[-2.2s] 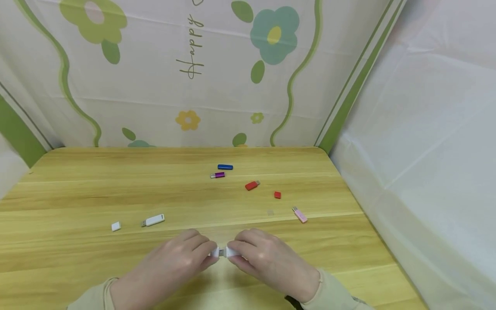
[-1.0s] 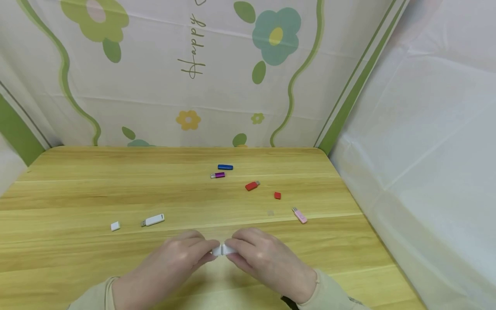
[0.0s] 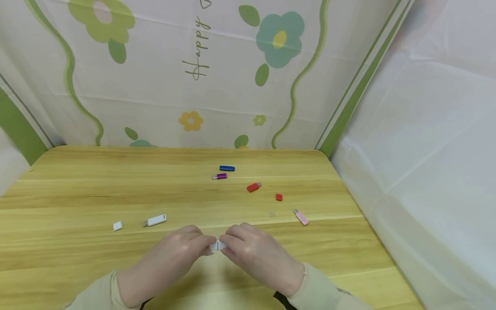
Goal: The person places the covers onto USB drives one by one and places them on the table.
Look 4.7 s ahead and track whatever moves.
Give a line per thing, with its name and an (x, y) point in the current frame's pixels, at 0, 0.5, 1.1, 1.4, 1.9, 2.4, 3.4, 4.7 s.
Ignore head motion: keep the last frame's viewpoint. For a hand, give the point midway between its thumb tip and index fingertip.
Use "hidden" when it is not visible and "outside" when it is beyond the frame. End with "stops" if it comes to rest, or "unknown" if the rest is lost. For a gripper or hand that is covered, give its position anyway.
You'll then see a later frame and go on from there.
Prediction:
white USB drive: (222, 245) (218, 232) (216, 201) (211, 189) (209, 185) stops
white USB cap: (214, 247) (210, 232) (208, 201) (207, 189) (205, 185) stops
left hand: (211, 252) (209, 237) (206, 207) (205, 193) (202, 188) stops
right hand: (220, 249) (216, 236) (212, 205) (210, 192) (208, 187) stops

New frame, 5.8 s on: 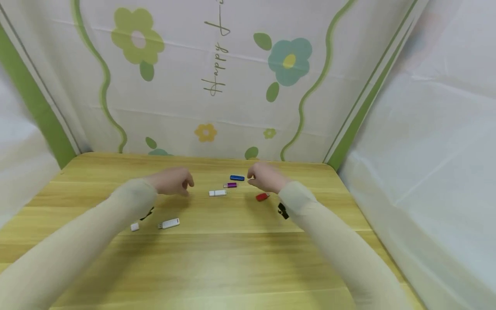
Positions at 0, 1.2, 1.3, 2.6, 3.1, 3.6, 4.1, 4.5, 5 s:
red USB drive: (262, 197) (262, 197) (262, 197) (267, 194) (264, 198) (245, 204) (218, 216) (206, 233) (204, 248)
red USB cap: (287, 206) (287, 206) (287, 206) (288, 204) (286, 204) (287, 204) (280, 212) (270, 230) (261, 244)
left hand: (189, 193) (213, 217) (225, 214) (264, 198) (261, 201) (242, 209) (216, 225) (204, 240) (202, 253)
right hand: (248, 183) (291, 208) (293, 209) (287, 206) (285, 209) (285, 210) (277, 218) (266, 235) (257, 251)

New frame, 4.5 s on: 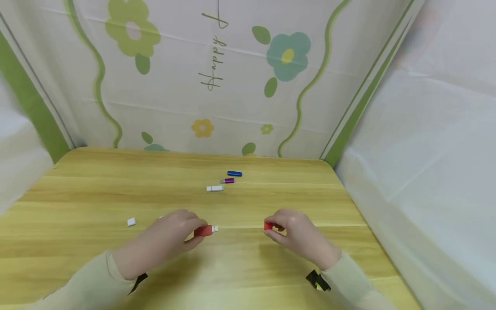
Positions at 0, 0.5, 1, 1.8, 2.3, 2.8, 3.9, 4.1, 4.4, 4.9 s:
red USB drive: (205, 231) (203, 246) (208, 252) (211, 253) (213, 252) (217, 254) (222, 254) (222, 254) (223, 251) (224, 250)
red USB cap: (268, 226) (260, 241) (253, 248) (245, 253) (244, 253) (238, 253) (233, 254) (233, 253) (234, 250) (234, 248)
left hand: (203, 238) (201, 250) (206, 258) (208, 259) (210, 258) (214, 257) (219, 258) stops
right hand: (265, 232) (256, 248) (249, 254) (241, 260) (239, 260) (234, 260) (227, 261) (227, 260) (227, 258) (226, 254)

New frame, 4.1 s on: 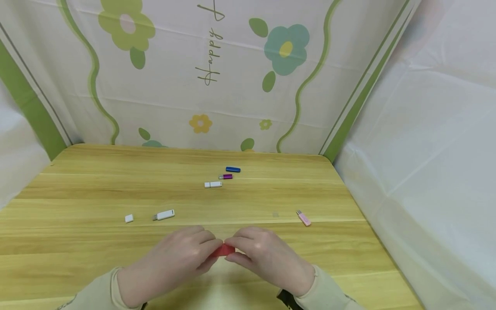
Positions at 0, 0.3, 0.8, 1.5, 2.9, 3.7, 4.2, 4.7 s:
red USB drive: (219, 251) (220, 248) (220, 247) (221, 244) (232, 223) (259, 180) (261, 175) (260, 175)
red USB cap: (230, 250) (231, 247) (231, 245) (231, 243) (242, 222) (264, 180) (265, 176) (263, 176)
left hand: (216, 254) (218, 253) (217, 251) (222, 251) (230, 231) (256, 186) (258, 180) (256, 178)
right hand: (224, 257) (224, 255) (223, 251) (223, 249) (237, 226) (261, 184) (263, 179) (262, 178)

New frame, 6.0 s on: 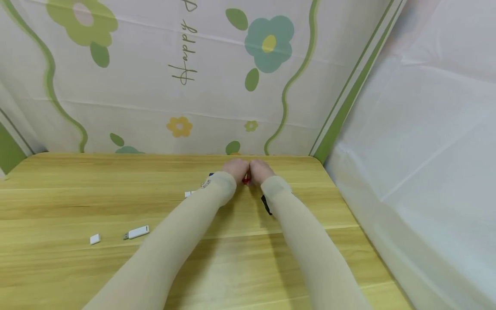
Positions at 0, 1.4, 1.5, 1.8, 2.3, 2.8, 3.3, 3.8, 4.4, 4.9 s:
white USB cap: (95, 239) (95, 239) (95, 239) (95, 239) (95, 239) (95, 239) (95, 239) (95, 239) (98, 239) (106, 240)
left hand: (244, 177) (239, 180) (239, 180) (240, 180) (214, 179) (141, 200) (91, 233) (89, 245) (93, 246) (98, 249)
right hand: (250, 183) (248, 185) (248, 185) (247, 187) (249, 183) (218, 190) (165, 219) (137, 234) (133, 239) (139, 240)

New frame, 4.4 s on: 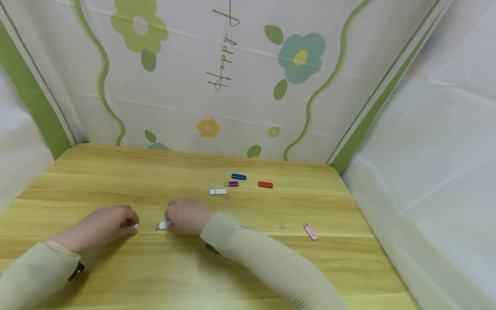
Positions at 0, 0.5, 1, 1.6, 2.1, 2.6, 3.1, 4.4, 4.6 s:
white USB drive: (165, 225) (170, 225) (183, 223) (212, 222) (238, 226) (251, 232) (254, 232) (252, 230) (255, 223)
white USB cap: (136, 226) (143, 228) (152, 227) (190, 229) (217, 230) (235, 234) (241, 234) (244, 230) (247, 223)
left hand: (135, 233) (140, 236) (151, 234) (194, 233) (220, 235) (241, 238) (245, 240) (246, 238) (249, 231)
right hand: (167, 229) (174, 231) (187, 228) (212, 225) (239, 228) (252, 234) (255, 234) (253, 234) (256, 228)

